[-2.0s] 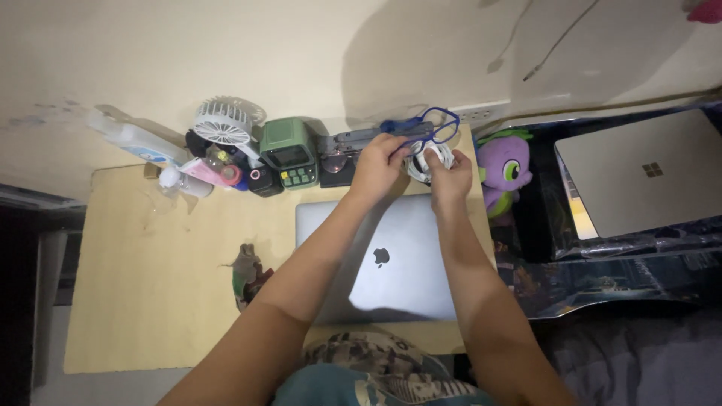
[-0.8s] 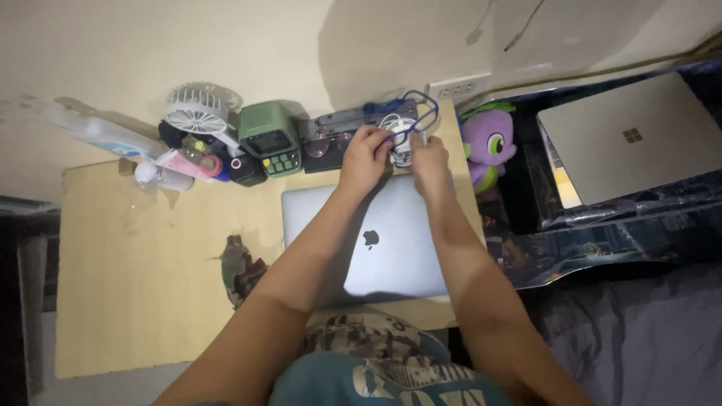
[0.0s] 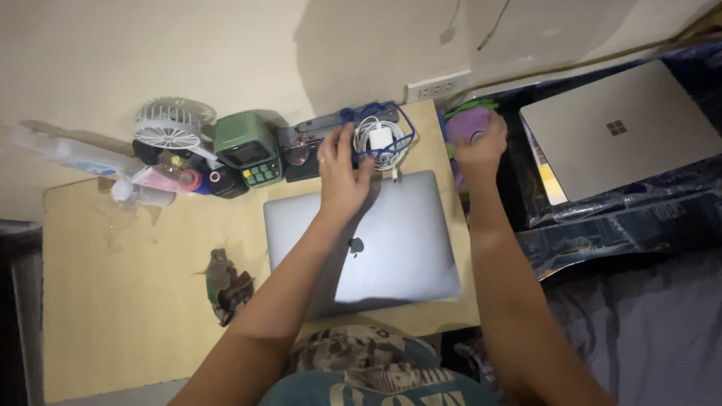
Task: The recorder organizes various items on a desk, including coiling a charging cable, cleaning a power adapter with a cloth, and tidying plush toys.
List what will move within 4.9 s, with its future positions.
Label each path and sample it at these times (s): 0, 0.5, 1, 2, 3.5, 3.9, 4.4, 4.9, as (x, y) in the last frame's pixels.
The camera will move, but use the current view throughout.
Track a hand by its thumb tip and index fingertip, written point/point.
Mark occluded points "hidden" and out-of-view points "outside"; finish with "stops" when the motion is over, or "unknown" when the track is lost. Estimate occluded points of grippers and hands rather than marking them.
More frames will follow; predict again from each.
purple and green dragon plush: (468, 135) (467, 137) (462, 146) (478, 157) (162, 225) (212, 225) (183, 253) (195, 241)
crumpled green and maroon cloth: (228, 288) (228, 288) (228, 288) (228, 288) (218, 298) (252, 288) (325, 239) (428, 258)
left hand: (371, 162)/(352, 126) (367, 181)/(344, 147) (380, 228)/(362, 195) (450, 214)/(430, 178) (54, 244)/(59, 232) (123, 245)/(136, 236) (152, 250)/(136, 238) (359, 236)/(361, 225)
right hand: (459, 135)/(492, 108) (465, 149)/(466, 145) (466, 198)/(475, 196) (455, 183)/(511, 163) (184, 313)/(196, 301) (232, 306)/(226, 295) (307, 236)/(304, 224) (450, 250)/(440, 231)

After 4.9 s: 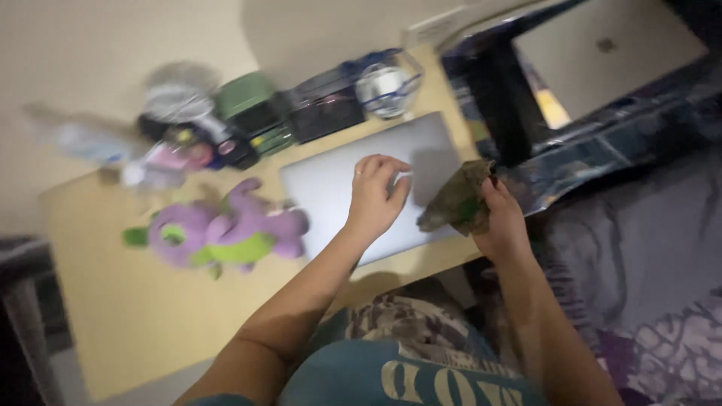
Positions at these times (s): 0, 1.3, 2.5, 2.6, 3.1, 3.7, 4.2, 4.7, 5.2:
crumpled green and maroon cloth: (460, 200) (492, 201) (465, 115) (462, 117) (550, 185) (539, 184) (566, 172) stops
silver Microsoft laptop with book beneath: (607, 54) (607, 54) (607, 54) (607, 54) (607, 54) (607, 54) (576, 61) (571, 64) (574, 83)
left hand: (403, 180)/(404, 169) (469, 130)/(454, 75) (466, 130)/(452, 77) (467, 131)/(452, 77) (466, 133)/(453, 80) (478, 121)/(463, 83) (551, 64)/(527, 71) (551, 57)/(527, 72) (560, 66)/(532, 72)
right hand: (490, 181)/(475, 166) (484, 187)/(487, 160) (457, 99)/(456, 77) (452, 99)/(451, 77) (566, 178)/(554, 160) (549, 180)/(558, 157) outside/(704, 58) (690, 30)/(677, 45) (697, 62)/(677, 65)

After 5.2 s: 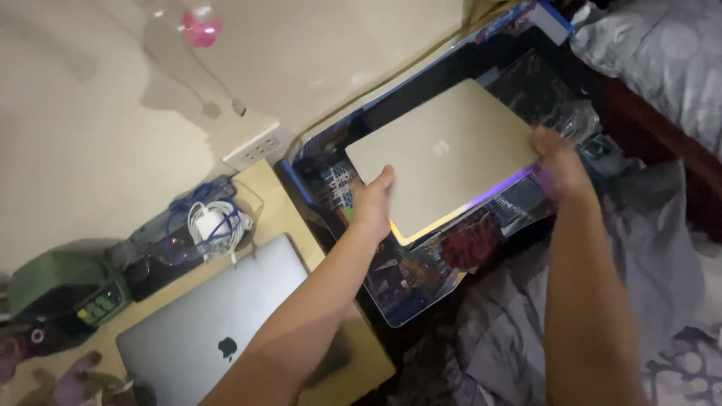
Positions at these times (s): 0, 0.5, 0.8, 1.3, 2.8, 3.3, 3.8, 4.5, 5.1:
purple and green dragon plush: (62, 386) (62, 386) (62, 386) (62, 386) (62, 386) (58, 390) (74, 364) (157, 385) (193, 400)
silver Microsoft laptop with book beneath: (441, 155) (358, 267) (210, 386) outside outside outside outside stops
left hand: (389, 166)/(375, 167) (266, 300)/(255, 285) outside outside outside outside outside outside outside
right hand: (536, 130)/(522, 131) (480, 262)/(463, 254) (321, 371)/(317, 371) outside outside outside outside outside outside

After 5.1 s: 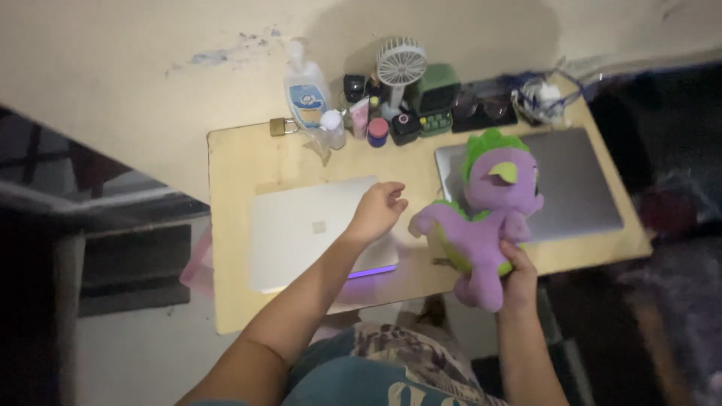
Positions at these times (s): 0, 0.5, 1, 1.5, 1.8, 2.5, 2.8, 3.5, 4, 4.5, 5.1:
purple and green dragon plush: (487, 217) (482, 256) (466, 227) (478, 218) (511, 291) outside outside outside outside outside outside
left hand: (404, 202)/(401, 187) (421, 204)/(434, 193) (409, 186)/(403, 181) (458, 232)/(467, 204) (500, 312)/(502, 294) outside outside outside outside outside outside
right hand: (507, 244)/(497, 227) (482, 290)/(489, 267) (474, 258)/(475, 238) (466, 265)/(500, 239) (457, 334)/(516, 328) outside outside outside outside outside outside

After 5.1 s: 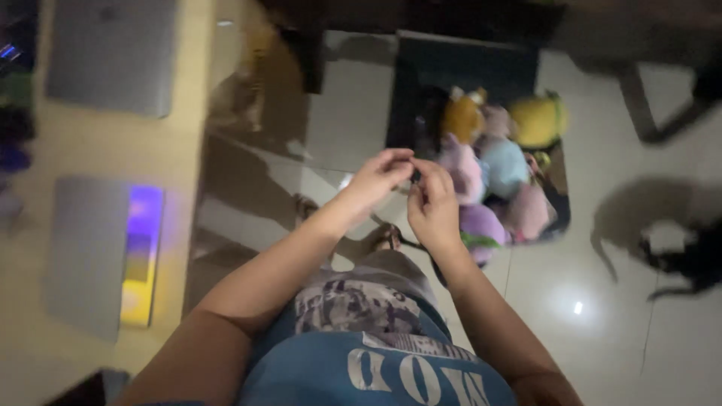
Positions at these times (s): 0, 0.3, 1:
left hand: (408, 169)/(411, 153) (241, 112)/(247, 103) (35, 4)/outside
right hand: (419, 190)/(417, 162) (273, 142)/(258, 124) outside

